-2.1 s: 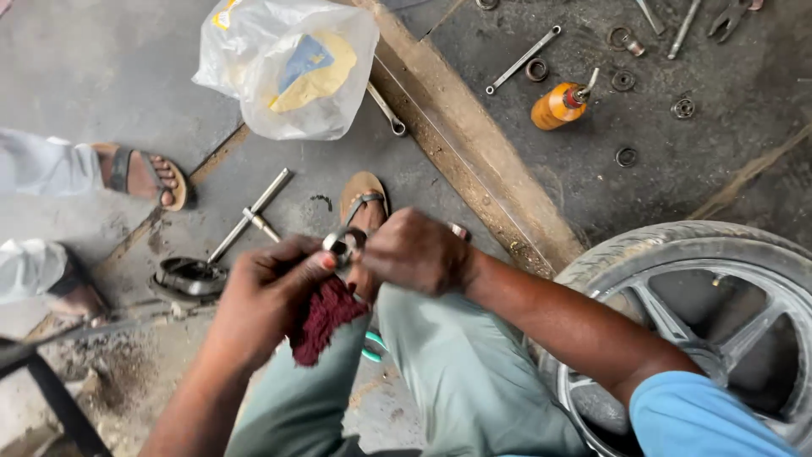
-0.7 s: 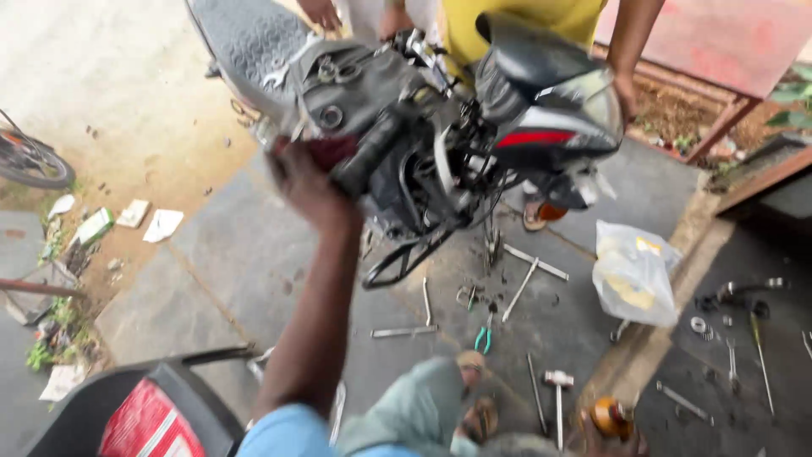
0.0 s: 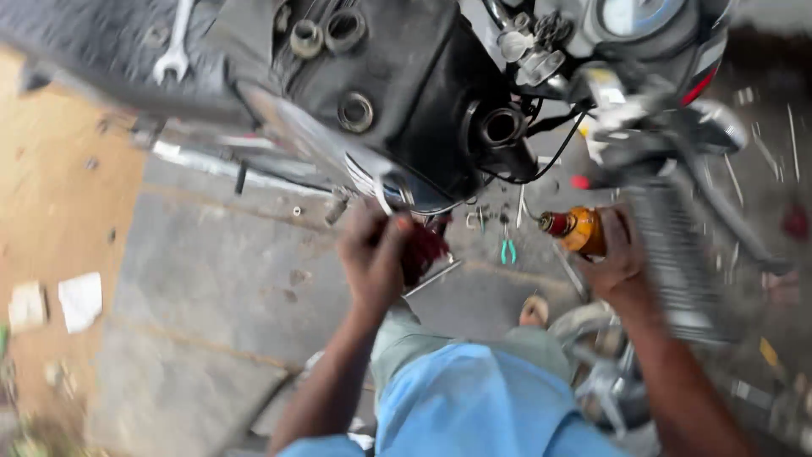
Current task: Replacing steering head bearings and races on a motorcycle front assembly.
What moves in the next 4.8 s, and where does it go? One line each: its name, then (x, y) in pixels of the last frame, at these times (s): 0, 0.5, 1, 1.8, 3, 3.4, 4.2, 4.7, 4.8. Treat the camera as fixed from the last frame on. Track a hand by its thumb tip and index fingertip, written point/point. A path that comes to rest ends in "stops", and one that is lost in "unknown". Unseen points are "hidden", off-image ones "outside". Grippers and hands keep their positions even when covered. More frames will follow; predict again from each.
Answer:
orange oil squirt bottle: (581, 230) (555, 167) (538, 152) (556, 164) (593, 167) (567, 188) (543, 406) (486, 409) (479, 406)
maroon cleaning rag: (422, 250) (322, 267) (300, 246) (295, 245) (295, 264) (301, 270) hidden hidden hidden
shiny silver bearing race: (385, 213) (338, 230) (316, 213) (312, 212) (306, 229) (311, 234) hidden hidden hidden
left hand: (406, 219)/(405, 211) (336, 243)/(338, 239) (312, 226)/(315, 225) (307, 223)/(313, 223) (303, 242)/(307, 243) (310, 245)/(314, 246) unknown
right hand: (568, 258)/(601, 227) (555, 197)/(575, 147) (545, 167)/(548, 124) (548, 183)/(564, 132) (573, 194)/(581, 129) (530, 212)/(572, 154) (523, 389)/(550, 413) (474, 399)/(477, 424) (471, 395)/(474, 421)

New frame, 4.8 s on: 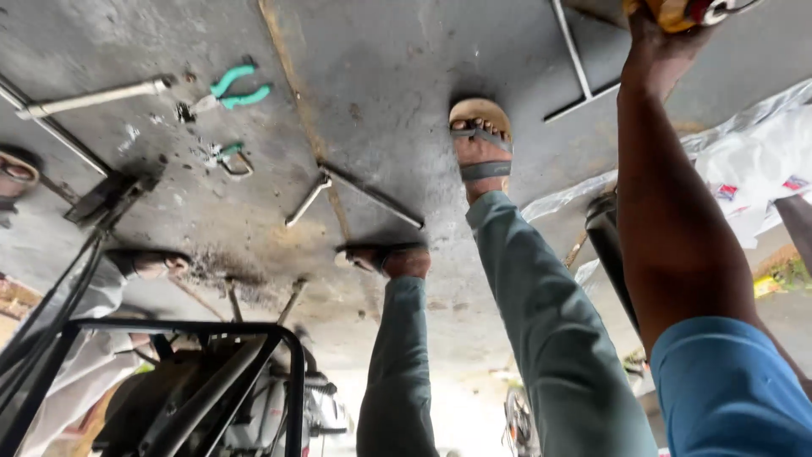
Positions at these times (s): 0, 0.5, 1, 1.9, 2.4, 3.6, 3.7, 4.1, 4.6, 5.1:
orange oil squirt bottle: (672, 11) outside stops
right hand: (640, 11)/outside (407, 409)/(401, 384) outside outside outside outside outside outside outside outside

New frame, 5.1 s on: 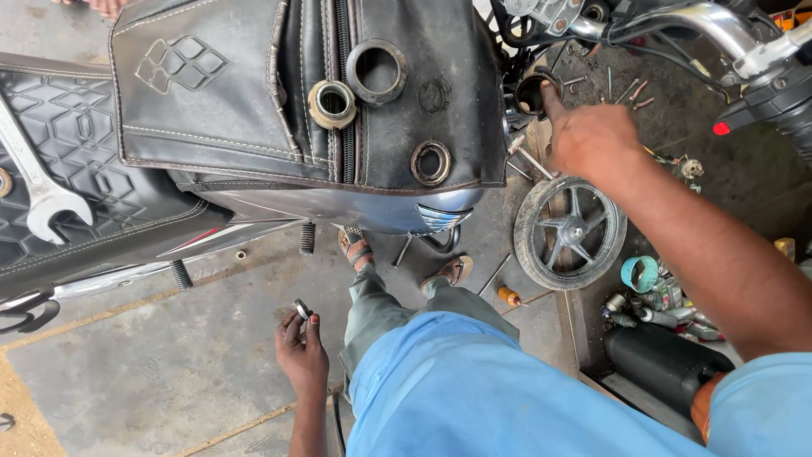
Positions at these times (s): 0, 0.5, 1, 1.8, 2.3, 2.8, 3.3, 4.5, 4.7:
maroon cleaning rag: (547, 165) (580, 170) (561, 257) (552, 236) (547, 226) (608, 246) (608, 254) (606, 221) (574, 193)
shiny silver bearing race: (302, 308) (329, 310) (546, 248) (561, 213) (558, 207) (540, 80) (527, 78) stops
left hand: (313, 318)/(307, 314) (336, 316)/(332, 309) (531, 269)/(530, 248) (566, 223)/(540, 217) (550, 224)/(537, 208) (526, 71)/(522, 54) (505, 72)/(503, 61) (619, 235)/(636, 192) (588, 206)/(582, 189)
right hand: (559, 142)/(556, 89) (587, 134)/(586, 123) (544, 262)/(539, 217) (488, 138)/(469, 125) (562, 188)/(550, 189) (629, 210)/(626, 207) (623, 223)/(623, 221) (647, 210)/(589, 197) (605, 209)/(581, 216)

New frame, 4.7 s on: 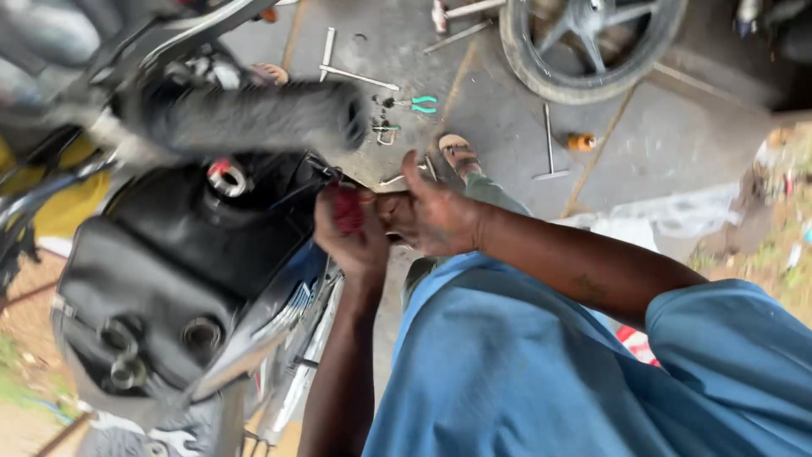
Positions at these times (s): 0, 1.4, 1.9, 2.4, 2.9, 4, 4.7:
maroon cleaning rag: (348, 209) hidden (385, 98) hidden hidden hidden (366, 333)
small sledge hammer: (457, 13) (480, 36) outside outside (309, 50) (171, 163) (181, 168)
right hand: (416, 156)/(381, 211) (497, 48)/(500, 53) unknown

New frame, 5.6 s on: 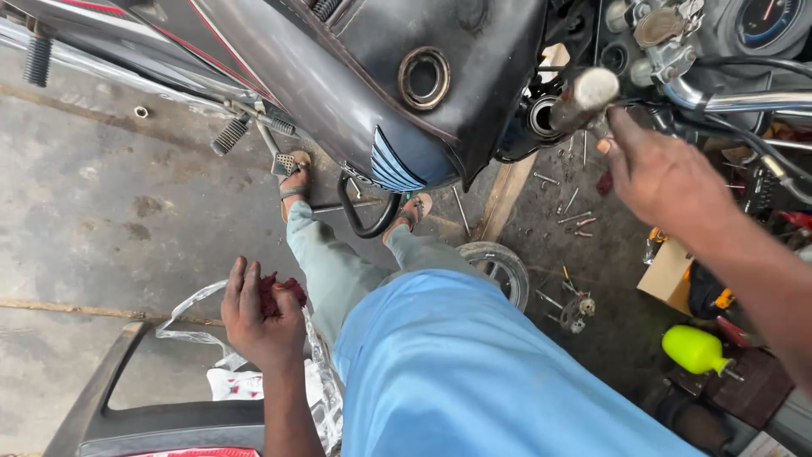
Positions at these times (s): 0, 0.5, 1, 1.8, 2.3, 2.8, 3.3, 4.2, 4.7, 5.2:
maroon cleaning rag: (279, 297) (256, 307) (261, 307) (261, 316) (255, 313) (286, 295) (586, 88) (581, 159) (447, 19) (418, 79)
small sledge hammer: (584, 104) (619, 66) (574, 109) (576, 67) (581, 99) (594, 97) (673, 221) (629, 268) (621, 205) outside
left hand: (274, 289)/(255, 266) (249, 302)/(229, 279) (255, 302)/(234, 279) (255, 310)/(235, 290) (243, 309)/(219, 287) (273, 281)/(253, 266) (570, 112)/(600, 86) (578, 154)/(577, 145) (441, 68)/(407, 32) (427, 50)/(399, 18)
right hand: (614, 150)/(621, 110) (632, 126)/(641, 78) (594, 158)/(607, 114) (588, 116)/(605, 68) (606, 148)/(614, 98) (597, 148)/(609, 105) (643, 255)/(634, 235) (613, 290)/(602, 281) (584, 230)/(559, 209) outside

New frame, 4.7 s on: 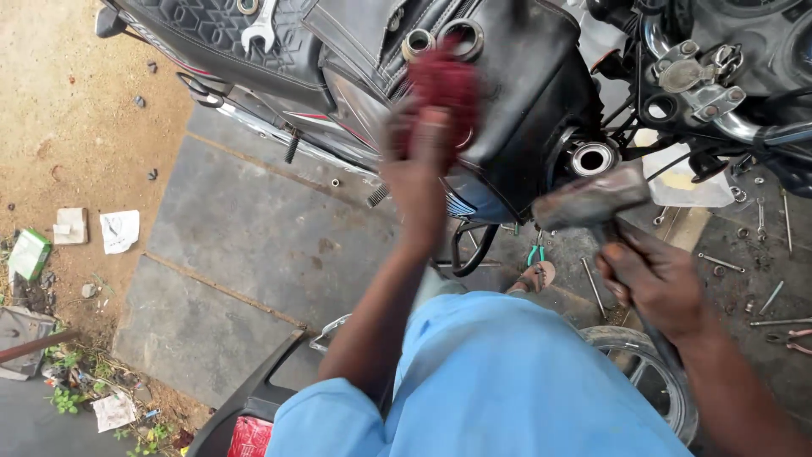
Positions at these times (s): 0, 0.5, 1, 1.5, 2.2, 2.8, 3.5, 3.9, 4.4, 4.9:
maroon cleaning rag: (441, 95) (438, 128) (434, 156) (432, 180) (459, 244) (386, 287) (320, 231) (336, 270) (363, 291) (411, 201)
small sledge hammer: (599, 209) outside outside (486, 71) stops
dark bronze bearing race: (457, 129) (457, 129) (458, 126) (449, 140) (422, 201) (390, 268) (293, 259) (332, 288) (333, 259) (335, 233)
left hand: (438, 118)/(424, 104) (451, 115)/(436, 100) (449, 124)/(437, 119) (427, 147)/(426, 124) (416, 212)/(420, 189) (382, 323)/(353, 284) (295, 285)/(300, 251) (326, 306)/(329, 300) (355, 327)/(352, 298) (341, 259)/(338, 239)
right hand: (611, 251)/(594, 235) (535, 62)/(557, 14) (498, 47)/(498, 11) (506, 46)/outside (457, 260)/(467, 229) (388, 268)/(390, 234) (326, 247)/(338, 244) (350, 274)/(331, 261) (386, 308)/(356, 300) (434, 200)/(428, 175)

